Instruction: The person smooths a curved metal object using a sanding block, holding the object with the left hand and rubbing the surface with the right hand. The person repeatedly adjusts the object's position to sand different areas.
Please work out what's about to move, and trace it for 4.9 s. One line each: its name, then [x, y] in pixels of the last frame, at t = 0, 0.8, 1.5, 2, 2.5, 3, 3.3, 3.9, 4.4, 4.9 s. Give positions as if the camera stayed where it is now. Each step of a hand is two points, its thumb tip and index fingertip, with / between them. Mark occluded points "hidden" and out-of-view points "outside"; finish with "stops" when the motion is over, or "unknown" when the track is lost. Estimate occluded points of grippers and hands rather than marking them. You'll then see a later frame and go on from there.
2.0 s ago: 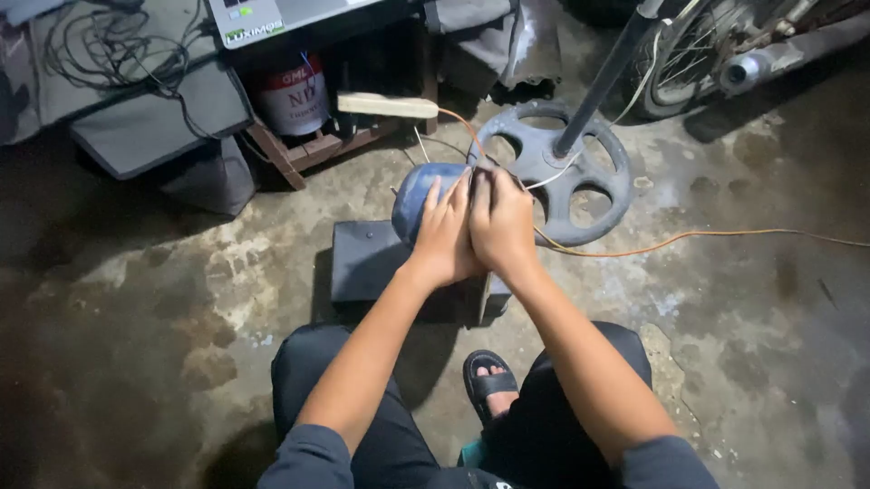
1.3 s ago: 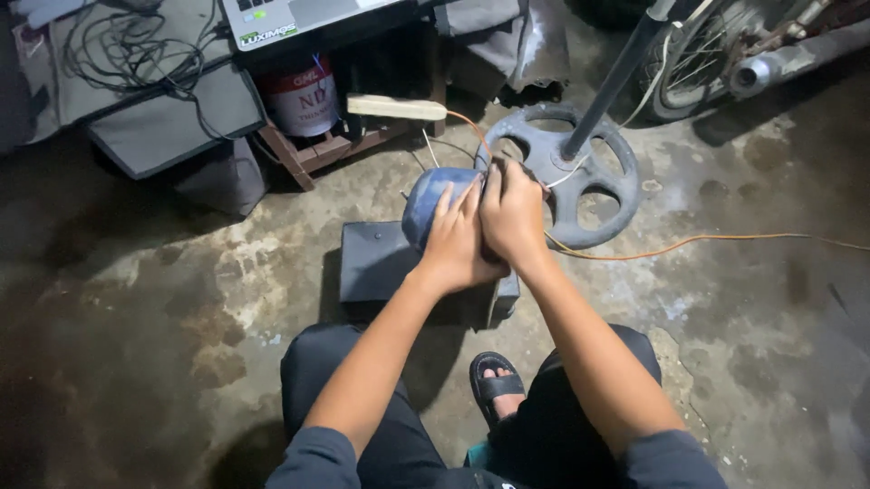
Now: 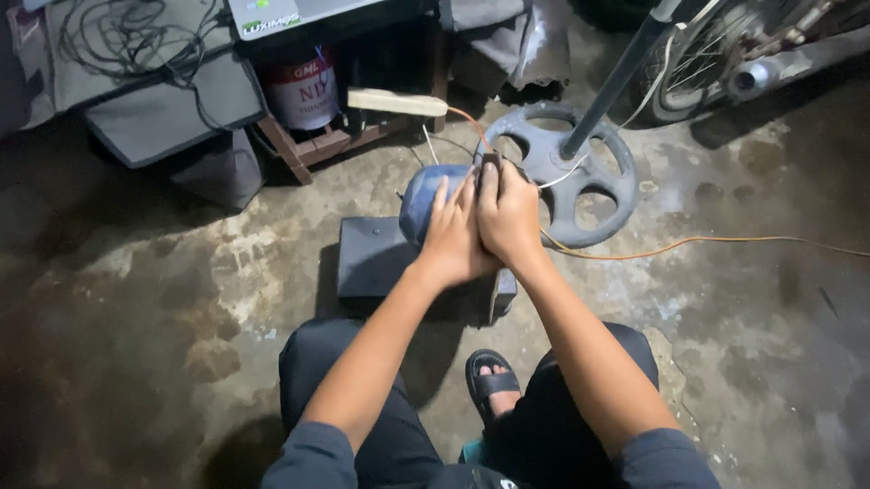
folded brown-grey sandpaper: [506, 168] [504, 173] [514, 168] [512, 162] [508, 166] [514, 174] [557, 143] [549, 159] [531, 170] [514, 175]
left hand: [510, 262]/[487, 179] [504, 257]/[478, 175] [509, 267]/[487, 180] [513, 272]/[487, 181] [514, 268]/[485, 177] [510, 260]/[489, 176] [495, 251]/[488, 176] [482, 216]/[471, 168] [442, 197]/[453, 171] [443, 216]/[439, 169]
right hand: [487, 166]/[481, 169] [484, 172]/[481, 163] [490, 173]/[488, 163] [496, 164]/[493, 160] [492, 168]/[489, 163] [493, 182]/[490, 178] [571, 138]/[556, 144] [568, 138]/[552, 154] [560, 147]/[552, 160] [532, 155]/[520, 169]

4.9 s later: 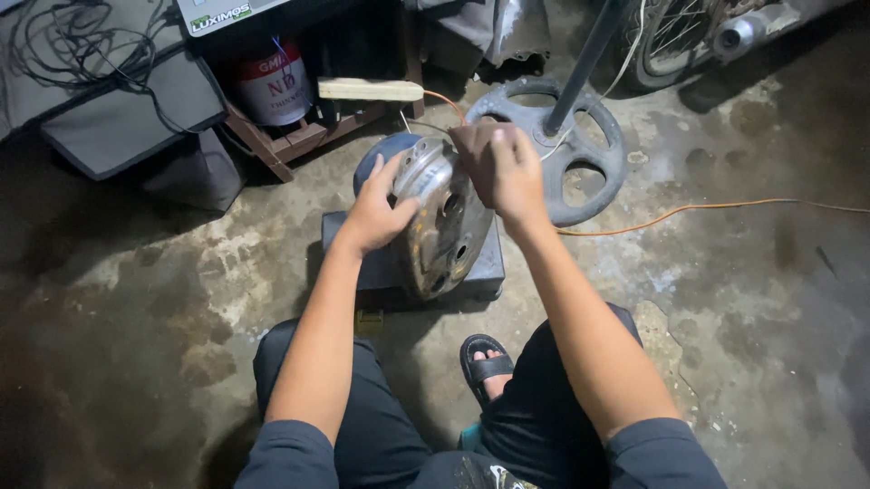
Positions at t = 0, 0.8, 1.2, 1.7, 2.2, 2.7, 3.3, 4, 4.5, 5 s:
folded brown-grey sandpaper: [484, 155] [457, 158] [466, 161] [481, 176] [485, 175] [493, 160] [486, 164] [478, 155] [480, 172] [483, 172]
left hand: [417, 203]/[409, 154] [454, 258]/[432, 170] [455, 252]/[445, 174] [449, 220]/[459, 178] [460, 210]/[460, 171] [469, 222]/[460, 166] [468, 218]/[458, 169] [452, 214]/[452, 170] [444, 208]/[450, 174] [447, 201]/[450, 172]
right hand: [501, 133]/[490, 149] [448, 199]/[436, 169] [452, 209]/[438, 175] [459, 227]/[451, 180] [454, 223]/[444, 187] [458, 194]/[456, 156] [455, 200]/[447, 167] [454, 203]/[448, 163] [451, 222]/[445, 181] [452, 225]/[446, 184]

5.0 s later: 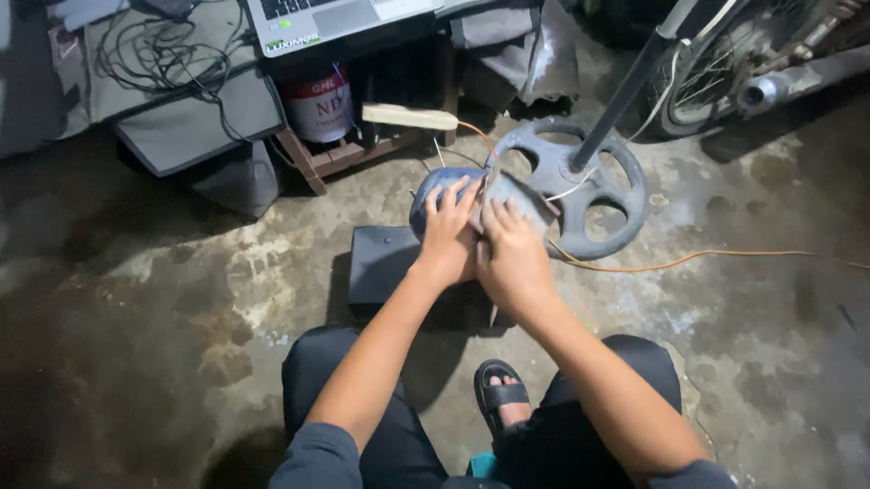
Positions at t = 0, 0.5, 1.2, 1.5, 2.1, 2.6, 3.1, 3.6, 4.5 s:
folded brown-grey sandpaper: [518, 200] [520, 187] [510, 192] [513, 193] [505, 182] [506, 194] [508, 194] [510, 175] [509, 175]
right hand: [484, 247]/[481, 208] [489, 227]/[487, 188] [481, 237]/[477, 200] [485, 235]/[480, 198] [485, 227]/[479, 188] [479, 244]/[474, 204] [481, 242]/[477, 199] [490, 224]/[483, 181] [488, 220]/[483, 179]

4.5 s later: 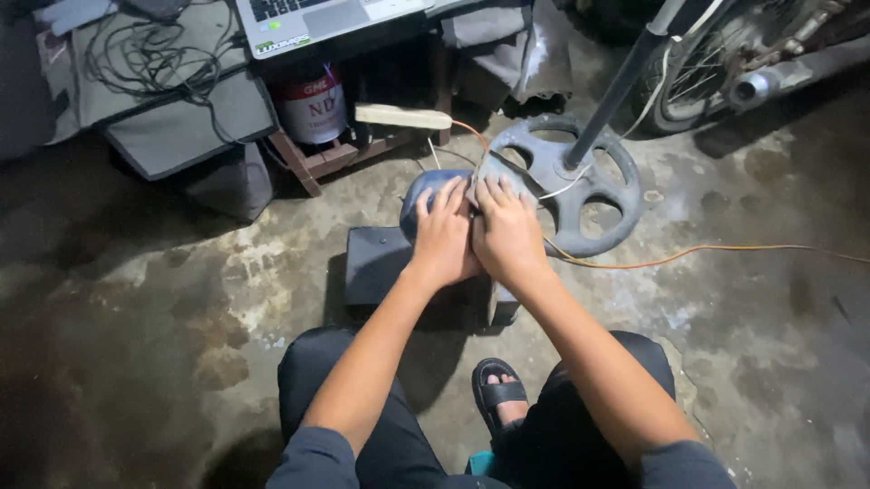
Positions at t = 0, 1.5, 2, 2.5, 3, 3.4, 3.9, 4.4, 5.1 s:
blue-domed round metal part: [458, 231] [447, 228] [449, 215] [462, 215] [466, 218] [472, 221] stops
folded brown-grey sandpaper: [503, 177] [485, 163] [486, 155] [499, 142] [502, 157] [506, 141] [509, 163] stops
left hand: [482, 234]/[478, 193] [452, 245]/[439, 178] [470, 218]/[467, 169] [494, 228]/[482, 164] [497, 232]/[486, 169] [512, 244]/[496, 171] [500, 238]/[488, 171] [506, 218]/[498, 170] [510, 218]/[504, 166]
right hand: [483, 222]/[477, 181] [476, 198]/[464, 167] [455, 189]/[451, 170] [475, 163]/[473, 145] [473, 173]/[471, 153] [487, 160]/[487, 138] [475, 192]/[482, 160] [493, 182]/[497, 158] [495, 178]/[499, 151]

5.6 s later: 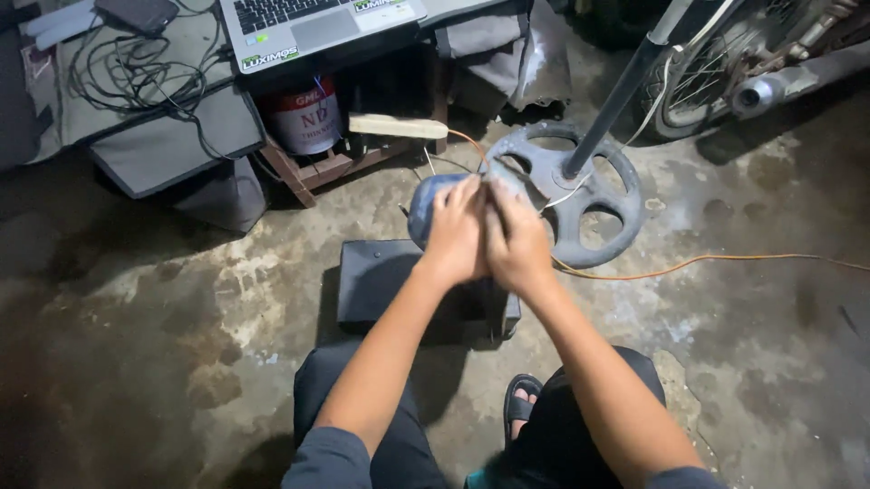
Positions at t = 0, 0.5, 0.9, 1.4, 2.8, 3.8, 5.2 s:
folded brown-grey sandpaper: [508, 185] [510, 174] [518, 184] [511, 183] [507, 185] [530, 179] [498, 209]
left hand: [503, 232]/[494, 185] [501, 261]/[492, 189] [509, 259]/[497, 191] [505, 266]/[491, 192] [505, 252]/[490, 188] [501, 263]/[467, 200] [492, 268]/[462, 202]
right hand: [487, 209]/[489, 180] [483, 190]/[483, 165] [491, 199]/[494, 173] [482, 199]/[482, 173] [482, 213]/[480, 184] [548, 168]/[556, 164] [477, 226]/[486, 182]

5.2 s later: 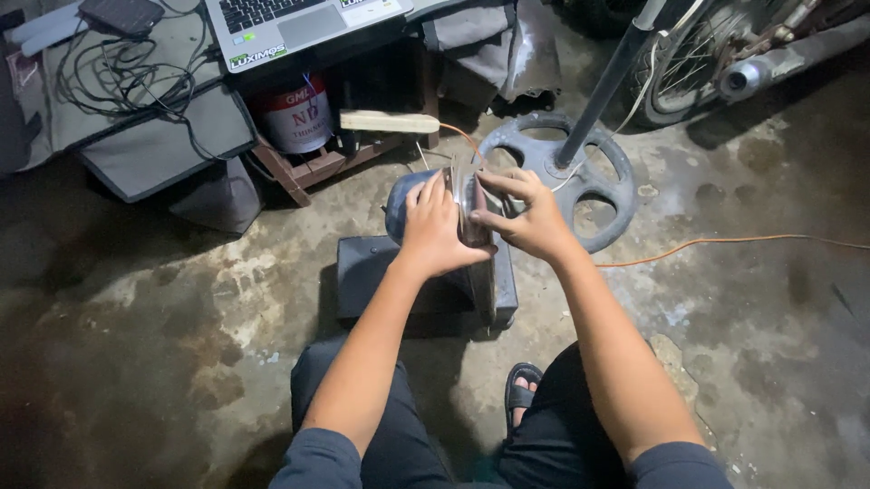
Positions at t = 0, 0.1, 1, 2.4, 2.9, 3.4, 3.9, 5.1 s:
folded brown-grey sandpaper: [489, 201] [490, 195] [516, 172] [513, 174] [515, 178] [506, 185] [510, 177] [510, 176]
left hand: [487, 260]/[454, 195] [489, 256]/[455, 202] [491, 257]/[457, 199] [507, 275]/[487, 190] [517, 271]/[496, 189] [484, 228]/[483, 184] [497, 239]/[489, 188] [513, 274]/[493, 193]
right hand: [470, 219]/[477, 175] [463, 226]/[472, 171] [516, 190]/[495, 154] [467, 182]/[482, 151] [458, 184]/[489, 143] [440, 220]/[471, 162] [450, 202]/[486, 144] [452, 192]/[487, 139]

